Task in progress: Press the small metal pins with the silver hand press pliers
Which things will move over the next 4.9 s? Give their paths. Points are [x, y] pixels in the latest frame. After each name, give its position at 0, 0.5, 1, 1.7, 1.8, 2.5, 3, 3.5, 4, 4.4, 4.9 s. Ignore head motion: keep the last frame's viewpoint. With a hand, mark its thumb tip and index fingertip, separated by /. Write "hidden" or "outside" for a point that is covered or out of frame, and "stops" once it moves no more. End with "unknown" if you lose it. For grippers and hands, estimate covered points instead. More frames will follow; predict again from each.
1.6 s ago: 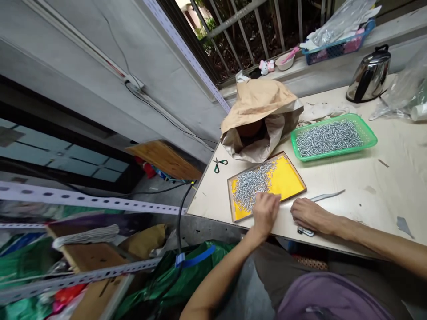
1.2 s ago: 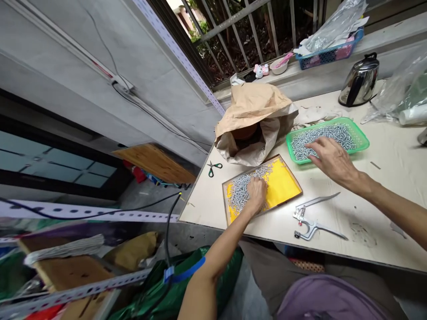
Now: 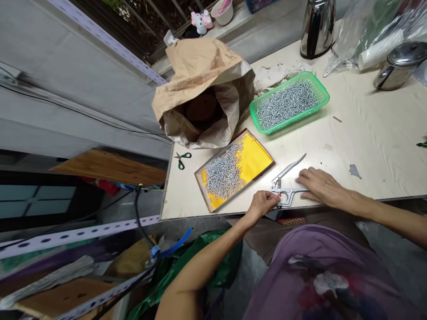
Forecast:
silver hand press pliers: [290, 191] [290, 190] [295, 187] [293, 181] [290, 183] [287, 187] [285, 194] [288, 191] stops
small metal pin: hidden hidden hidden hidden hidden hidden hidden [273, 191] [278, 198] [277, 199] hidden
left hand: [281, 197]/[277, 205] [277, 199]/[276, 205] [302, 193]/[303, 173] [303, 189]/[302, 178] [306, 196]/[308, 186] [261, 187]/[263, 184] [238, 158]/[241, 162] [274, 190]/[271, 196] [278, 197]/[276, 201] [280, 199]/[276, 204] [292, 196]/[288, 183]
right hand: [301, 190]/[298, 182] [302, 190]/[297, 174] [307, 193]/[299, 176] [308, 185]/[303, 175] [307, 175]/[303, 170] [267, 194]/[269, 196] [272, 124]/[269, 120] [305, 192]/[299, 194] [311, 193]/[301, 197] [300, 193]/[291, 166] [302, 189]/[289, 172]

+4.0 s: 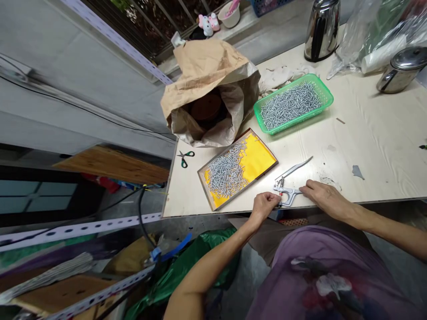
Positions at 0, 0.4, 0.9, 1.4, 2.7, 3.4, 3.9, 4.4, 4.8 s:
silver hand press pliers: [292, 191] [292, 192] [291, 189] [302, 185] [287, 175] [288, 180] [296, 183] stops
left hand: [280, 197]/[278, 201] [283, 198]/[279, 203] [294, 195]/[291, 183] [307, 196]/[306, 178] [300, 214]/[304, 209] [240, 152]/[244, 155] [285, 187]/[282, 190] [291, 190]/[286, 196] [290, 192]/[287, 197]
right hand: [313, 193]/[303, 197] [302, 193]/[294, 167] [304, 189]/[292, 172] [313, 191]/[307, 179] [270, 185]/[275, 188] [291, 172]/[288, 170] [313, 181]/[309, 187] [313, 183]/[311, 189] [307, 188]/[297, 165]

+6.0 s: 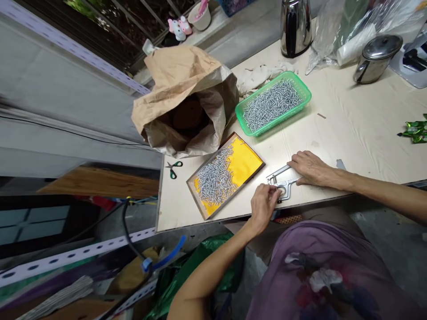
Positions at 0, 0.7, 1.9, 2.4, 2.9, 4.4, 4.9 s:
silver hand press pliers: [286, 183] [292, 178] hidden [275, 189] [283, 186] [286, 189] [289, 183]
left hand: [280, 189]/[276, 188] [299, 180]/[299, 176] [256, 184]/[260, 180] [228, 154]/[230, 157] [243, 166]/[245, 168] [277, 199]/[273, 203] [292, 193]/[290, 179]
right hand: [295, 181]/[292, 168] [303, 176]/[304, 176] unknown

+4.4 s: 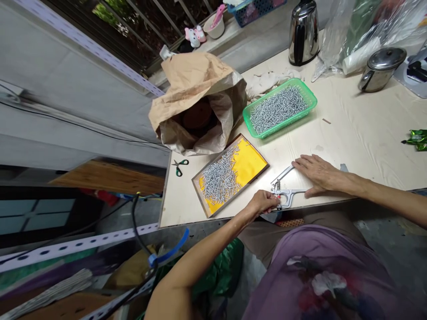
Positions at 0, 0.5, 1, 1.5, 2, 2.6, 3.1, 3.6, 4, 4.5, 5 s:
silver hand press pliers: [289, 191] [293, 185] [297, 182] [288, 179] [285, 184] [278, 187] [283, 184] [285, 186] [285, 187] [284, 187] [289, 183]
small metal pin: hidden hidden hidden hidden hidden hidden [265, 175] [275, 193] [275, 195] [275, 196] hidden
left hand: [280, 201]/[276, 204] [295, 195]/[293, 181] [304, 188]/[302, 179] [308, 190]/[308, 177] [324, 217]/[323, 203] [246, 145]/[249, 148] [263, 172]/[262, 175] [276, 193]/[273, 197] [276, 196]/[272, 199] [277, 196]/[272, 201] [294, 192]/[295, 172]
right hand: [304, 194]/[291, 165] [305, 191]/[299, 177] [309, 184]/[306, 180] [307, 177]/[304, 166] [277, 183]/[278, 185] [264, 122]/[260, 121] [299, 190]/[298, 191] [305, 189]/[302, 194] [300, 192]/[296, 184] [297, 189]/[286, 167] [302, 191]/[291, 168]

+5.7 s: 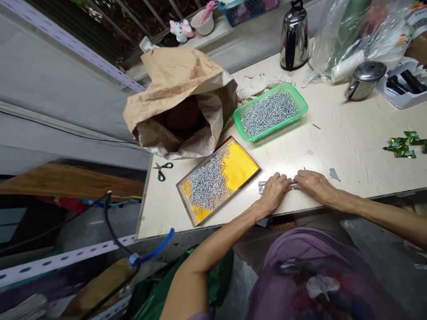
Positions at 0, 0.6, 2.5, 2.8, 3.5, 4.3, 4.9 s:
silver hand press pliers: [284, 186] [274, 191] [270, 194] [270, 194] [276, 192] stops
small metal pin: hidden hidden hidden hidden [265, 198] [269, 206] [268, 206]
left hand: [291, 186]/[290, 183] [310, 210]/[309, 193] [234, 172]/[232, 175] [254, 187]/[252, 190] [270, 196]/[264, 200] [273, 205]/[268, 210] [270, 204]/[266, 210]
right hand: [295, 184]/[296, 183] [280, 171]/[279, 170] [225, 169]/[228, 173] [247, 181]/[247, 186] [291, 193]/[286, 191] [288, 198]/[281, 178] [288, 192]/[286, 180]

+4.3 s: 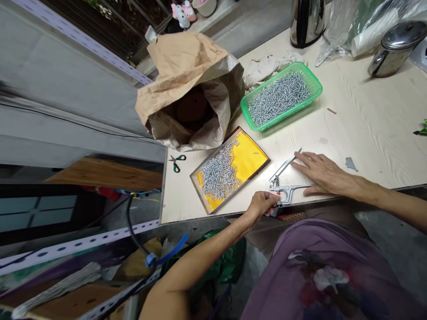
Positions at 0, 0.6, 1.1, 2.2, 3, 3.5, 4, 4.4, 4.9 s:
silver hand press pliers: [289, 188] [287, 187] [295, 180] [289, 183] [291, 177] [312, 168] [301, 173] [297, 175] [299, 178]
left hand: [283, 197]/[278, 202] [280, 196]/[276, 201] [299, 187]/[297, 165] [307, 189]/[310, 188] [268, 184]/[272, 185] [282, 170]/[283, 172] [251, 149]/[255, 150] [255, 154]/[258, 156] [292, 183]/[285, 188]
right hand: [298, 190]/[291, 169] [299, 184]/[296, 172] [309, 185]/[302, 169] [307, 160]/[308, 160] [300, 178]/[301, 179] [324, 169]/[322, 172] [309, 172]/[309, 176] [305, 176]/[304, 176] [310, 174]/[307, 181]

